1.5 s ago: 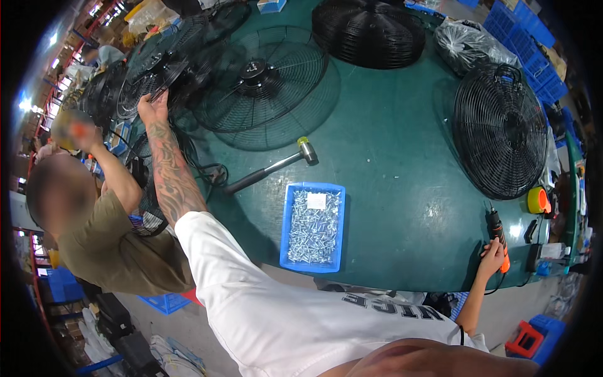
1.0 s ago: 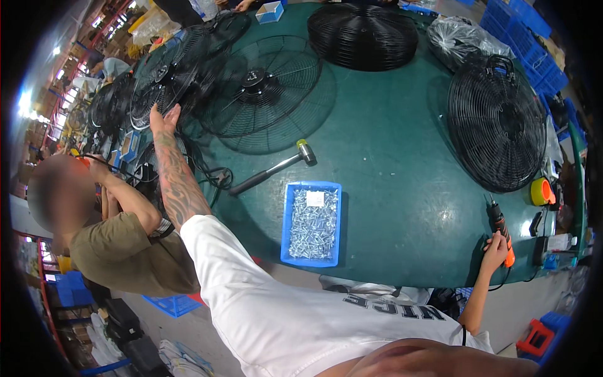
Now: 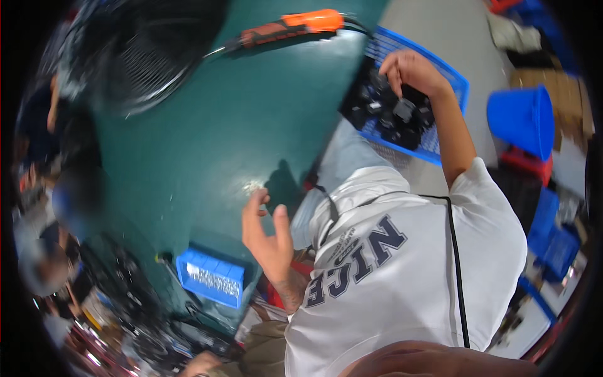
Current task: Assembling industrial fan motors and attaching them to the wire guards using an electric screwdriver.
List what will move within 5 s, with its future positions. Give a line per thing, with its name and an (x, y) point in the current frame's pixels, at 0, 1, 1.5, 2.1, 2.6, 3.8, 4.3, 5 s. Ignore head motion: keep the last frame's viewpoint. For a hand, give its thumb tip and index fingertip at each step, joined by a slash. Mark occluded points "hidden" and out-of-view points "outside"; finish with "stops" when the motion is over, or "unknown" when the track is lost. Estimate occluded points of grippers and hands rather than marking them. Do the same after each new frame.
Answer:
orange and black electric screwdriver: (287, 27) (287, 27) (287, 27) (287, 27) (287, 27) (287, 27) (287, 27) (265, 22)
black fan motor with handle: hidden (388, 104) (400, 96) (291, 151) (254, 208) (249, 201) (244, 200) (239, 206)
left hand: (282, 206)/(260, 189) (312, 163)/(287, 135) (314, 156)/(288, 129) (290, 210)/(255, 200) (295, 212)/(237, 219) (293, 204)/(243, 216) (284, 205)/(231, 215) (206, 265)/(191, 258)
right hand: (395, 63)/(382, 70) (387, 77)/(405, 76) (403, 95)/(409, 95) (330, 149)/(315, 145) (311, 214)/(316, 211) (283, 208)/(234, 179) outside/(325, 24) outside

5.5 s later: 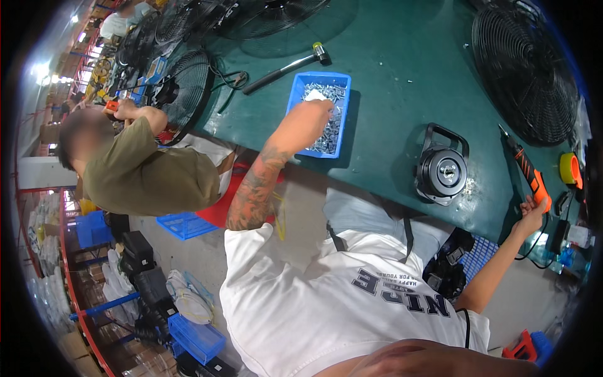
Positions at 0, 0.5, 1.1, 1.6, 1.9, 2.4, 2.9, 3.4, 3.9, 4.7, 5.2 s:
orange and black electric screwdriver: (531, 175) (545, 198) (548, 191) (549, 284) (532, 284) (520, 271) (546, 230) (550, 224) (563, 219) (555, 155) (557, 179)
small silver screw: hidden hidden hidden hidden (459, 221) (450, 226) (441, 231) (443, 227) (493, 215) (484, 139) (493, 160)
left hand: (328, 115)/(328, 108) (312, 91)/(308, 114) (341, 99)/(332, 107) (460, 223)/(456, 211) (454, 229)/(447, 216) (448, 232)/(445, 219) (440, 238)/(441, 227) (441, 236)/(442, 224) (434, 228)/(443, 209) (332, 80)/(338, 86) (460, 39)/(442, 32)
right hand: (545, 199)/(535, 195) (557, 217)/(555, 211) (555, 181)/(560, 171) (555, 309)/(572, 262) (551, 304)/(564, 255) (545, 311)/(560, 259) (546, 317)/(555, 257) (542, 324)/(555, 256) (558, 289)/(560, 223) (579, 185)/(568, 151) (571, 189)/(562, 169)

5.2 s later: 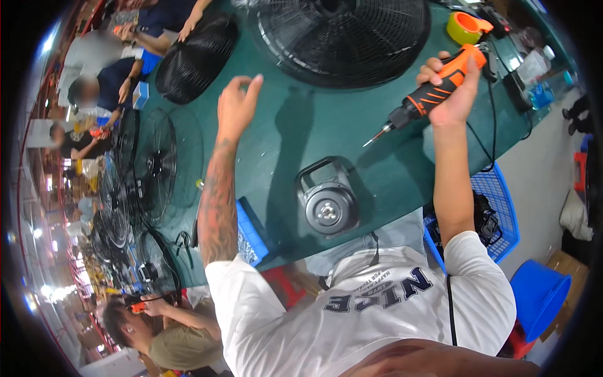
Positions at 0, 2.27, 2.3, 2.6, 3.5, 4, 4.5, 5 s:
orange and black electric screwdriver: (438, 88) (485, 136) (484, 137) (466, 133) (444, 137) (462, 123) (444, 130) (434, 135)
black wire fan guard: (339, 24) (317, 182) (319, 178) (325, 179) (324, 193) (326, 205) (333, 205) (333, 208)
small silver screw: (367, 143) (453, 213) (453, 214) (444, 224) (421, 229) (419, 207) (403, 216) (397, 217)
left hand: (257, 80)/(247, 85) (209, 95)/(237, 84) (221, 95)/(249, 85) (261, 110)/(278, 103) (238, 237)/(254, 227) (225, 214)/(244, 212) (230, 207)/(247, 206) (238, 208)/(250, 212)
right hand: (472, 60)/(443, 56) (507, 101)/(474, 90) (506, 102)/(472, 92) (482, 96)/(445, 96) (456, 97)/(415, 106) (496, 56)/(461, 59) (477, 48)/(445, 62) (461, 48)/(429, 68)

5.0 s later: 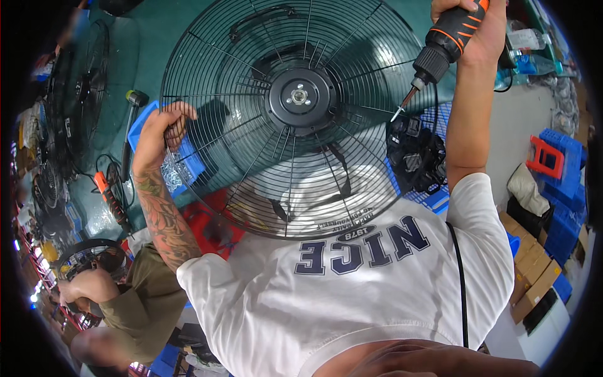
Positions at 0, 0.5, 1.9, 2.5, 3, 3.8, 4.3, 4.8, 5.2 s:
orange and black electric screwdriver: (452, 33) outside outside (358, 1) outside (400, 44) (353, 110) (297, 121) (248, 46)
small silver screw: (396, 114) (350, 37) hidden hidden hidden hidden hidden hidden hidden
small silver screw: hidden hidden hidden hidden hidden (307, 124) (321, 129) (324, 129) (251, 98)
left hand: (178, 108)/(193, 115) (171, 112)/(175, 111) (178, 92)/(179, 85) (175, 91)/(176, 83) (179, 103)/(178, 97) (297, 129)/(313, 130) (303, 144)/(308, 137) (301, 148)/(293, 139) (198, 132)/(176, 128)

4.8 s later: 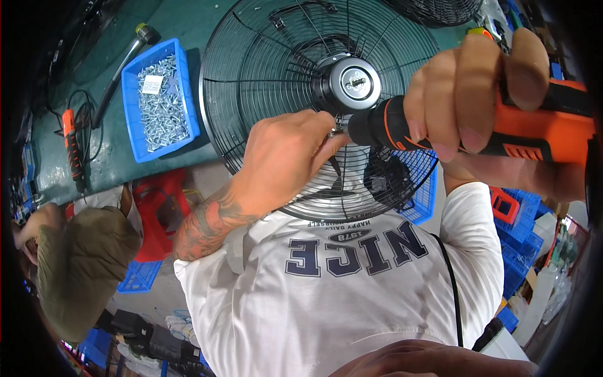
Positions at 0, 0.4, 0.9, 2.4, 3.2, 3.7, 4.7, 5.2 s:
orange and black electric screwdriver: (476, 123) (446, 44) (426, 46) (401, 27) (501, 149) (499, 163) (489, 103) (490, 120)
small silver screw: (334, 131) (318, 74) (320, 72) hidden (328, 73) stops
small silver screw: hidden hidden hidden hidden (358, 142) (373, 146) (403, 102) (409, 97)
small silver screw: hidden hidden hidden hidden hidden hidden (207, 72) (250, 88)
left hand: (333, 142)/(329, 130) (223, 89)/(194, 77) (217, 94)/(210, 95) (168, 114)/(189, 90) (364, 155)/(367, 138) (373, 157)/(383, 128) (213, 79)/(234, 53) (277, 92)/(282, 75)
right hand: (554, 218)/(530, 78) (552, 117)/outside (513, 67)/(388, 9) (452, 35)/outside (555, 207)/(549, 144) (540, 194)/(526, 159) (535, 141)/(483, 76) (512, 158)/(464, 87)

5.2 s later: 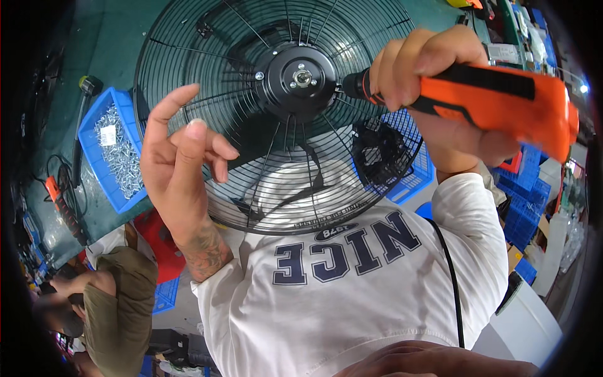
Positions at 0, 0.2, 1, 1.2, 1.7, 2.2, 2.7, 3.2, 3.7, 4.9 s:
orange and black electric screwdriver: (466, 97) (463, 91) (489, 168) (482, 195) (467, 195) (456, 185) (422, 165) (411, 165) (399, 144) outside
black wire fan guard: (281, 102) (281, 102) (281, 102) (281, 102) (281, 102) (281, 102) (279, 101) (279, 103) (279, 98) (271, 89)
small silver screw: (338, 89) (333, 88) hidden hidden hidden hidden hidden hidden hidden (408, 93)
small silver screw: (173, 126) (196, 127) (300, 146) (311, 151) (309, 158) (292, 149) (261, 134) (257, 124) (259, 132) (375, 101)
left hand: (196, 124)/(204, 97) (201, 118)/(205, 101) (298, 153)/(298, 140) (313, 161)/(316, 143) (310, 165)/(312, 152) (227, 135)/(190, 102) (168, 119)/(138, 108) (171, 120)/(142, 105) (169, 142)/(139, 126) (132, 114)/(120, 92)
right hand: (503, 151)/(420, 53) (475, 143)/(396, 57) (561, 267)/(583, 229) (545, 298)/(561, 272) (542, 290)/(539, 266) (503, 275)/(436, 198) (477, 273)/(390, 147) (447, 257)/(339, 133) (433, 240)/(333, 110) outside

